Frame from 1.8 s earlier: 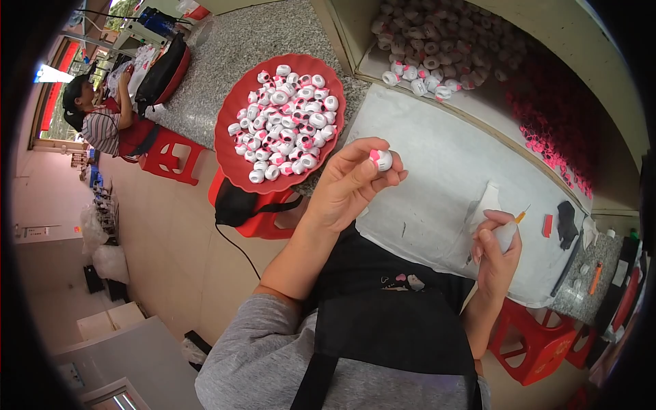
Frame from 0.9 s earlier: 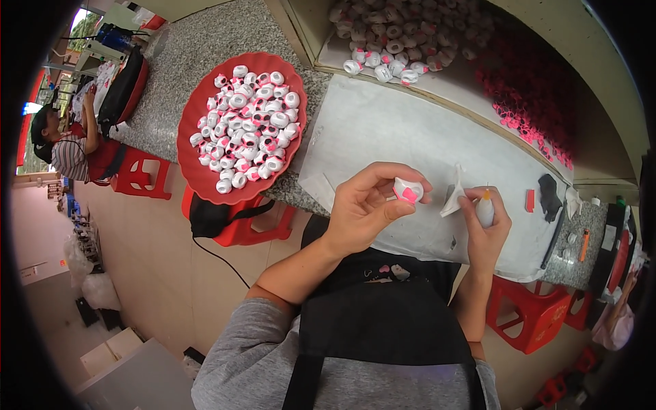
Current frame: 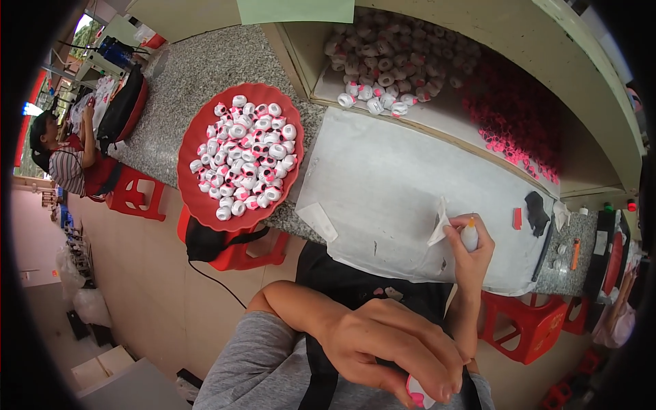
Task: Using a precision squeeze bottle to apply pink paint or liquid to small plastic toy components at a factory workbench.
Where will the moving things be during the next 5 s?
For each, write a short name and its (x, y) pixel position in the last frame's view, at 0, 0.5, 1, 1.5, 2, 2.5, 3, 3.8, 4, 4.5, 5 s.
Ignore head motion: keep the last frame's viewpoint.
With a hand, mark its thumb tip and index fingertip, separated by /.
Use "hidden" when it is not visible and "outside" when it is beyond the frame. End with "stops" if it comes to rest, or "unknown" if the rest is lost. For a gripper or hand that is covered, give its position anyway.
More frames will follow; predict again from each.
translucent squeeze bottle with orange needle tip: (469, 237) (497, 273) (450, 277) (509, 246) (491, 249) (483, 246) (489, 255) (519, 254) (496, 279) (483, 288) (486, 289)
folded white tissue: (440, 223) (466, 245) (437, 229) (474, 220) (462, 207) stops
white toy head with pink bow: (420, 392) (424, 229) (422, 225) (422, 216) (413, 208) (290, 151) hidden hidden hidden hidden hidden
left hand: (415, 404)/(452, 394) (428, 247)/(431, 216) (425, 241)/(428, 211) (422, 227)/(430, 200) (422, 221)/(426, 193) (304, 154)/(296, 131) (459, 78)/(466, 73) (424, 236)/(424, 203) (424, 243)/(422, 208) stops
right hand: (449, 228)/(454, 227) (464, 257)/(474, 255) (433, 246)/(439, 237) (492, 231)/(501, 220) (473, 237)/(477, 227) (466, 236)/(471, 227) (473, 247)/(483, 232) (517, 266)/(535, 245) (482, 296)/(514, 269) (453, 300)/(502, 283) (453, 301)/(504, 285)

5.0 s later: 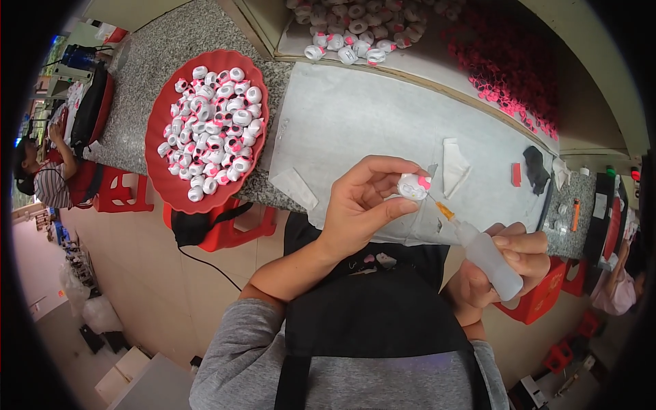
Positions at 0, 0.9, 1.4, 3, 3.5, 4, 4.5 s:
translucent squeeze bottle with orange needle tip: (489, 261) (479, 261) (489, 241) (470, 177) (457, 182) (449, 194) (453, 206)
white toy head with pink bow: (414, 186) (418, 192) (400, 175) (398, 150) (407, 169) (414, 185) (418, 197)
tiny pink toy sunglasses: hidden hidden hidden (419, 173) (409, 176) (413, 194) hidden
left hand: (414, 208)/(410, 168) (417, 213)/(421, 180) (401, 196)/(404, 164) (398, 165)/(397, 133) (404, 184)/(413, 159) (404, 199)/(412, 170) (407, 207)/(417, 187)
right hand: (451, 276)/(510, 257) (451, 277)/(499, 259) (459, 258)/(512, 237) (441, 168)/(445, 164) (419, 180)/(426, 174) (410, 202)/(421, 164) (415, 213)/(424, 187)

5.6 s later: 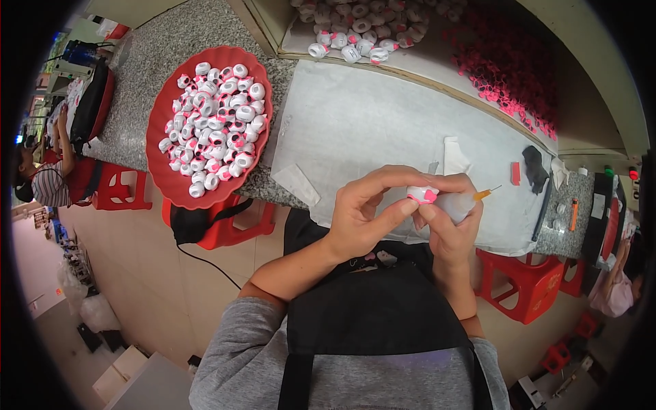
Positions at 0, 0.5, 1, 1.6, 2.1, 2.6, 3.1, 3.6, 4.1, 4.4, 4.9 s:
translucent squeeze bottle with orange needle tip: (457, 205) (462, 204) (458, 198) (455, 186) (429, 185) (471, 188) (473, 191) (476, 196) (506, 232) (485, 246) (480, 248)
white toy head with pink bow: (422, 194) (427, 202) (423, 189) (420, 176) (361, 157) hidden hidden hidden hidden hidden hidden
white toy head with pink bow: hidden hidden hidden hidden hidden hidden (409, 116) (410, 162) (412, 169) (416, 173) (417, 175)
left hand: (411, 205)/(423, 181) (416, 220)/(426, 193) (415, 199)/(422, 176) (413, 186)/(419, 166) (352, 164)/(349, 145) (402, 55)/(406, 43) (423, 125)/(426, 109) (410, 168)/(418, 148) (412, 190)/(415, 149) (413, 192)/(412, 149) unknown
right hand: (423, 206)/(428, 181) (427, 212)/(430, 183) (423, 201)/(430, 177) (429, 185)/(426, 165) (402, 185)/(403, 160) (451, 183)/(449, 161) (474, 199)/(479, 174) (476, 207)/(479, 173) (505, 245)/(527, 218) (463, 269)/(505, 239) (453, 266)/(497, 243)

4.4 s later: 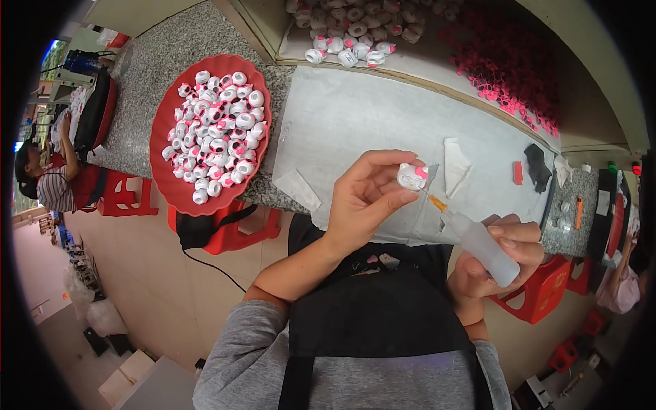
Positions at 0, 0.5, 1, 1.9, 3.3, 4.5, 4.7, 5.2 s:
translucent squeeze bottle with orange needle tip: (484, 249) (478, 251) (483, 251) (474, 255) (481, 116) (457, 205) (459, 205) (464, 210)
white toy head with pink bow: (413, 176) (414, 179) (415, 181) (417, 185) (371, 135) (425, 187) (429, 200) (431, 207)
right hand: (461, 273)/(504, 241) (451, 270)/(496, 246) (451, 263)/(503, 250) (449, 267)/(494, 251) (474, 121)/(473, 110) (422, 207)/(436, 179) (423, 216)/(436, 187) (427, 221)/(437, 195)

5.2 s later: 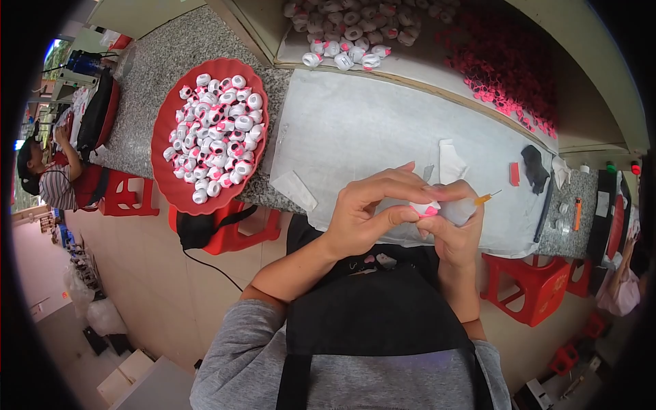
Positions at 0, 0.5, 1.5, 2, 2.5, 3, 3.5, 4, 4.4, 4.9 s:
translucent squeeze bottle with orange needle tip: (458, 210) (458, 208) (461, 213) (450, 187) (480, 197) (508, 204) (473, 251) stops
white toy head with pink bow: (424, 207) (425, 206) (428, 210) (209, 145) hidden hidden hidden hidden hidden hidden
white toy head with pink bow: (370, 60) (370, 60) (370, 60) (370, 60) (391, 100) (414, 154) (407, 178) stops
left hand: (415, 218)/(422, 203) (414, 222)/(425, 200) (418, 225)/(426, 204) (236, 149)/(218, 127) (370, 68)/(367, 58) (409, 169)/(412, 142) (407, 198)/(403, 159) (406, 198)/(403, 159) (406, 200)/(405, 162) (409, 202)/(411, 165)
right hand: (421, 221)/(431, 195) (421, 219)/(429, 190) (426, 226)/(436, 199) (422, 189)/(423, 153) (462, 200)/(469, 171) (502, 219)/(516, 195) (441, 262)/(490, 245) stops

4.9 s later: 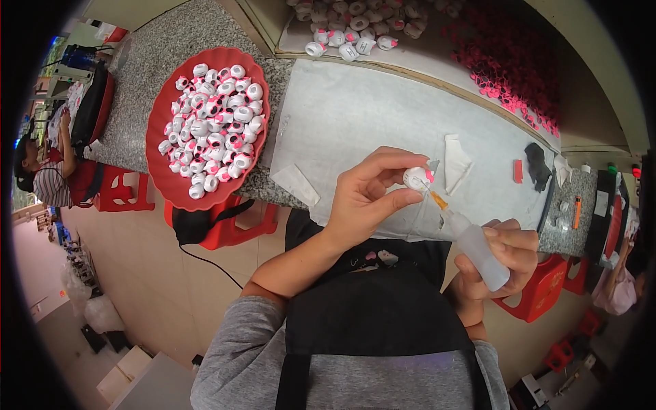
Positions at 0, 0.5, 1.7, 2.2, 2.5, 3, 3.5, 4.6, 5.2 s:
translucent squeeze bottle with orange needle tip: (478, 252) (473, 252) (467, 61) (477, 185) (472, 189) (455, 202) (460, 205) (460, 198) (447, 204)
folded white tissue: (456, 161) (456, 161) (456, 161) (456, 161) (456, 161) (456, 161) (456, 161) (456, 161) (409, 165)
white toy head with pink bow: (418, 178) (416, 177) (366, 143) (416, 162) (423, 172) (424, 187) (428, 196) (419, 187) (402, 174)
tiny pink toy sunglasses: hidden hidden hidden (426, 183) (421, 184) (420, 195) hidden hidden hidden
left hand: (417, 199)/(420, 161) (414, 198)/(421, 167) (371, 163)/(363, 127) (411, 177)/(415, 146) (412, 188)/(422, 162) (411, 200)/(422, 172) (415, 209)/(425, 181) (413, 202)/(417, 175) (403, 182)/(406, 159)
right hand: (449, 263)/(493, 246) (446, 261)/(489, 244) (466, 70)/(470, 53) (441, 189)/(449, 182) (435, 191)/(444, 184) (421, 202)/(436, 173) (425, 207)/(433, 183) (431, 200)/(432, 175) (421, 189)/(428, 182)

